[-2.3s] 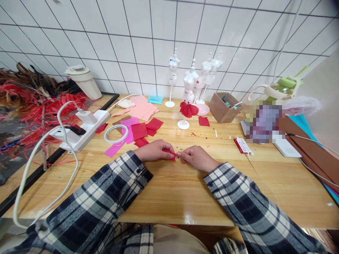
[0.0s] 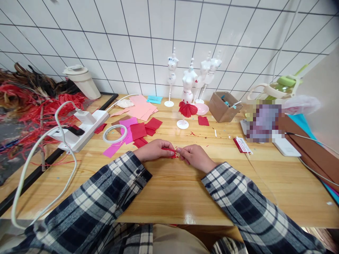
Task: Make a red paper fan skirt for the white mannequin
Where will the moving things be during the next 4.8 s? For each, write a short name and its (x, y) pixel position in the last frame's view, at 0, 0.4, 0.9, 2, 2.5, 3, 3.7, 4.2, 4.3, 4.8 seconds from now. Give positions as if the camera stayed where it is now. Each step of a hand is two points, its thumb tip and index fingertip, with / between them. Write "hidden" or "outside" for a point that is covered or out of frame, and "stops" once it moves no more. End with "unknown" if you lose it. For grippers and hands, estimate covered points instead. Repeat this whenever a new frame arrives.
red crepe paper piece: (171, 151) (170, 151) (168, 158) (170, 156) (170, 156) (170, 155) (169, 149) (169, 149) (169, 149) (169, 145)
black thread snips: (177, 150) (179, 149) hidden (181, 151) (182, 151) (183, 149) (183, 152) (185, 148) stops
left hand: (176, 155)/(175, 156) (175, 156)/(173, 157) (171, 163)/(169, 163) (174, 160)/(171, 161) (174, 159)/(171, 161) (174, 159)/(172, 160) (176, 154)/(174, 155) (177, 152)/(174, 154) (177, 153)/(174, 155) (176, 148)/(172, 149)
right hand: (176, 148)/(181, 161) (179, 147)/(183, 159) (173, 156)/(180, 166) (174, 158)/(175, 159) (174, 159)/(175, 160) (177, 150)/(179, 158) (174, 155)/(175, 159) (176, 152)/(176, 155) (175, 154)/(175, 154) (176, 150)/(176, 150)

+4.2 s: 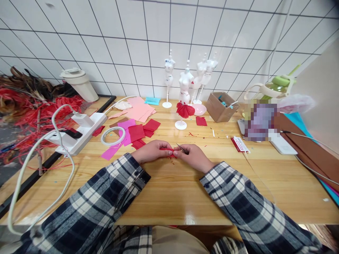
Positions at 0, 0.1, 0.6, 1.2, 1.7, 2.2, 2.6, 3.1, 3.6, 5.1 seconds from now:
red crepe paper piece: (168, 150) (168, 150) (168, 146) (168, 144) (167, 143) (167, 139) (169, 139) (144, 128) (133, 129) (154, 143)
black thread snips: (183, 149) (182, 149) (184, 148) (183, 147) (183, 146) (178, 146) (177, 147) (189, 141) (202, 139) (202, 139)
left hand: (175, 153)/(172, 155) (175, 154)/(173, 155) (174, 149)/(171, 150) (174, 147)/(172, 149) (173, 144)/(171, 145) (173, 139)/(171, 139) (173, 139)/(171, 140) (152, 127)/(151, 127) (141, 129)/(141, 130) (160, 142)/(161, 143)
right hand: (174, 153)/(174, 155) (174, 155)/(174, 155) (175, 151)/(175, 151) (175, 149)/(174, 152) (179, 145)/(177, 145) (176, 147)/(176, 150) (175, 148)/(175, 152) (184, 142)/(184, 138) (168, 168)/(164, 148) (160, 164)/(159, 147)

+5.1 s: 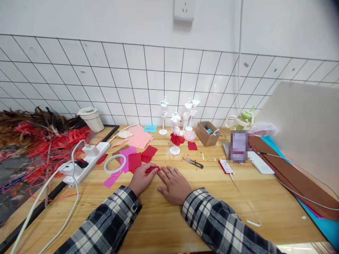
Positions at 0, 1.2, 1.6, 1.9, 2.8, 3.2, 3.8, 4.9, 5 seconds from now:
red crepe paper piece: (153, 169) (156, 170) (155, 171) (167, 165) (166, 169) (166, 168) (166, 166) stops
left hand: (158, 168)/(159, 169) (159, 171)/(160, 172) (159, 172)/(160, 172) (169, 166)/(168, 154) (164, 165)/(164, 166) (165, 164)/(162, 168) (161, 161)/(164, 159) (155, 158)/(156, 159) (157, 160)/(156, 156)
right hand: (158, 189)/(158, 173) (158, 199)/(160, 176) (160, 196)/(161, 175) (176, 155)/(169, 154) (168, 168)/(168, 166) (171, 163)/(169, 162) (170, 166)/(169, 167) (175, 162)/(175, 163) (173, 164)/(173, 165)

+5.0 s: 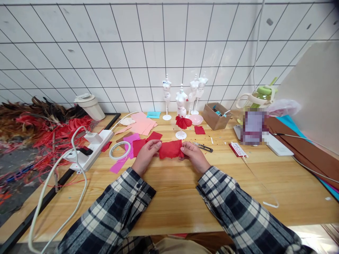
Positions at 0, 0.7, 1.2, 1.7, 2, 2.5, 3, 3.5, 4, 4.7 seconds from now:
red crepe paper piece: (171, 149) (169, 158) (164, 156) (163, 157) (163, 156) (166, 156) stops
black thread snips: (204, 147) (204, 147) (197, 142) (193, 146) (184, 158) (177, 160) stops
left hand: (162, 144)/(161, 141) (170, 159)/(169, 159) (170, 161)/(169, 159) (170, 156)/(168, 154) (171, 156)/(170, 154) (174, 159)/(172, 155) (175, 160)/(174, 156) (175, 161)/(173, 156) (175, 161)/(173, 157) (172, 157)/(172, 157)
right hand: (180, 148)/(180, 149) (176, 153)/(177, 152) (193, 143)/(193, 143) (193, 150)/(191, 149) (184, 163)/(181, 162) (179, 159)/(179, 166) stops

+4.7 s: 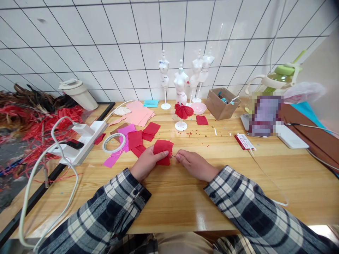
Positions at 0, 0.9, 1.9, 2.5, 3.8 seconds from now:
black thread snips: (175, 157) (175, 158) (176, 156) (176, 155) (184, 154)
left hand: (170, 152)/(169, 151) (171, 154)/(171, 150) (171, 154)/(170, 149) (171, 154)/(170, 148) (175, 160)/(167, 135)

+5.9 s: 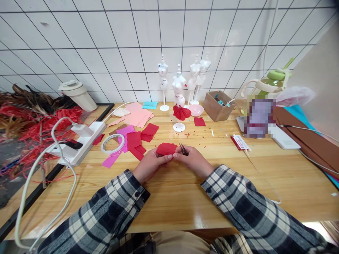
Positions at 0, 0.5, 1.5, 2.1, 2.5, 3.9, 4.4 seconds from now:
black thread snips: (184, 150) (175, 153) stops
left hand: (174, 157)/(175, 151) (170, 152)/(167, 151) (172, 153)/(170, 151) stops
right hand: (172, 155)/(176, 155) (172, 155)/(174, 161) (174, 150)/(177, 161) stops

